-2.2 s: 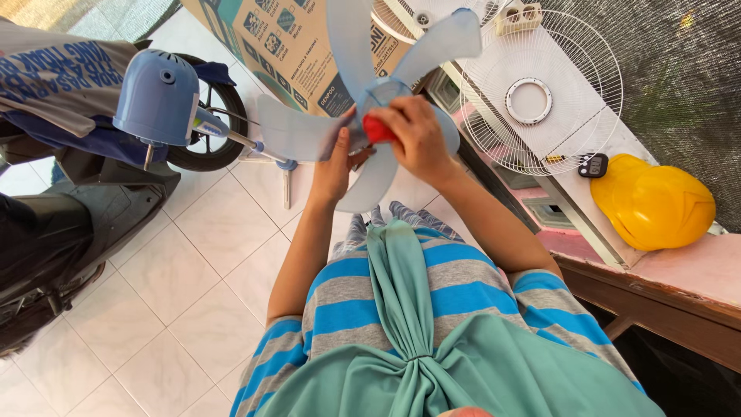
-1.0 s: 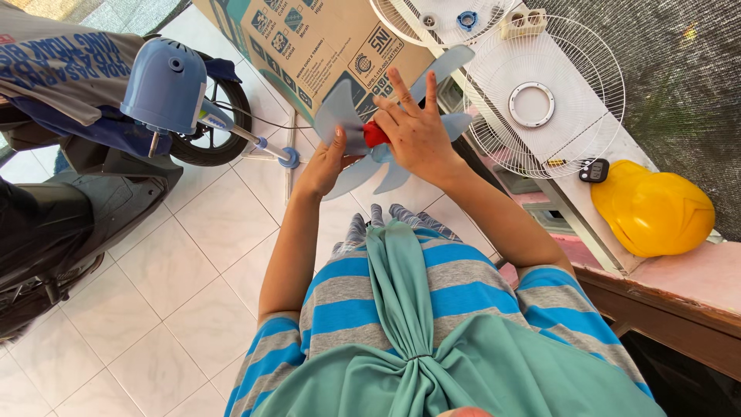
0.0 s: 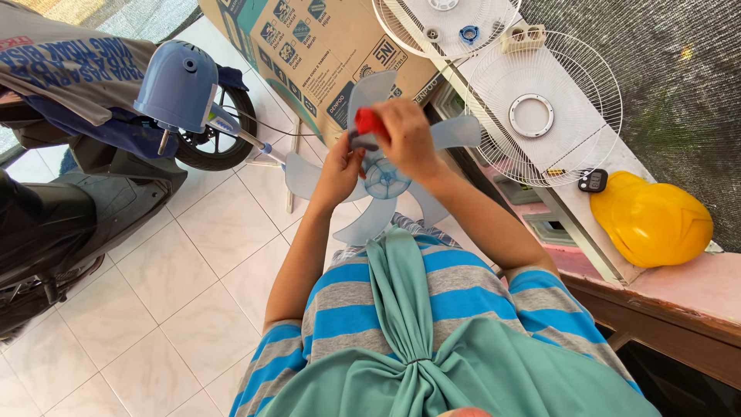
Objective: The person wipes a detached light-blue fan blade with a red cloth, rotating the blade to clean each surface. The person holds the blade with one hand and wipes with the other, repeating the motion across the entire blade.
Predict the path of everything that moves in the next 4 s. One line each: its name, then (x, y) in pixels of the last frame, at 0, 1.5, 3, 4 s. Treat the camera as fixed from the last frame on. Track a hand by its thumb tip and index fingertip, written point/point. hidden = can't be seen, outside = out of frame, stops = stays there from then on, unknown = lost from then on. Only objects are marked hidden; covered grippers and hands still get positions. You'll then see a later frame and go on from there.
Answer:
light-blue fan blade: (384, 176) (376, 177) (328, 32) (328, 34)
red cloth: (370, 123) (419, 111) (410, 143) (423, 132)
left hand: (362, 149)/(367, 131) (357, 151)/(366, 139) (359, 132)/(361, 105) (358, 135)/(361, 109)
right hand: (376, 127)/(374, 105) (400, 106)/(402, 94) (399, 138)/(400, 126) (413, 130)/(412, 114)

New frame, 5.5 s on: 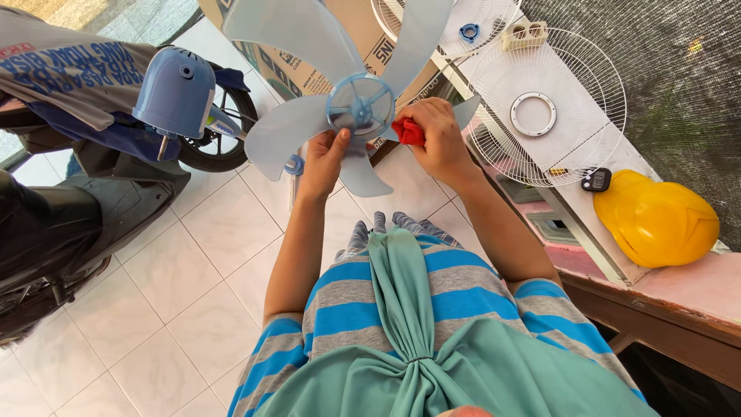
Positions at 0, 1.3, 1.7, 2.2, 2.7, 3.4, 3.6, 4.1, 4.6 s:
red cloth: (409, 132) (387, 124) (403, 120) (386, 119) (373, 126) (385, 152) (402, 153) (377, 132) (385, 154)
left hand: (347, 130)/(357, 123) (355, 139)/(356, 130) (357, 140)/(359, 134) (357, 135)/(358, 136) (354, 136)/(351, 130) (352, 146)/(348, 139) (338, 137)/(336, 130) (347, 140)/(343, 125) (332, 131)/(342, 120)
right hand: (408, 134)/(399, 117) (379, 133)/(386, 107) (406, 125)/(394, 98) (395, 128)/(379, 101) (377, 141)/(366, 101) (384, 141)/(371, 133) (403, 147)/(395, 126) (374, 141)/(372, 115) (379, 153)/(372, 132)

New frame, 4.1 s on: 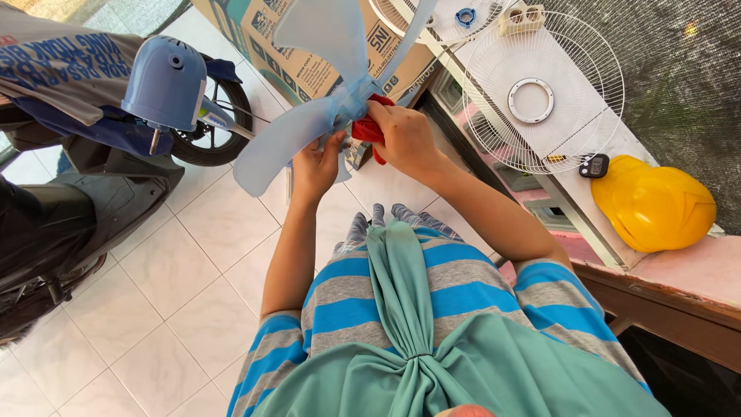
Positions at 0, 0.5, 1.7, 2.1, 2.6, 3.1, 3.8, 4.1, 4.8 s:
light-blue fan blade: (353, 100) (347, 100) (362, 93) (334, 91) (350, 103) (365, 129) (371, 103) (367, 105) (373, 114)
red cloth: (370, 125) (379, 148) (359, 135) (401, 132) (397, 125) (394, 129) (406, 119) (405, 124) (397, 144)
left hand: (341, 134)/(336, 119) (325, 125)/(335, 114) (344, 118)/(341, 123) (319, 113)/(322, 119) (328, 115)/(333, 115) (349, 132)/(342, 139) (359, 135)/(352, 119) (356, 136)/(350, 125) (356, 141)/(349, 134)
right hand: (368, 135)/(366, 108) (373, 146)/(365, 125) (372, 141)/(359, 113) (404, 135)/(406, 117) (399, 127)/(397, 99) (386, 120)/(398, 118) (397, 102)/(407, 104) (404, 123)/(401, 101) (389, 138)/(385, 132)

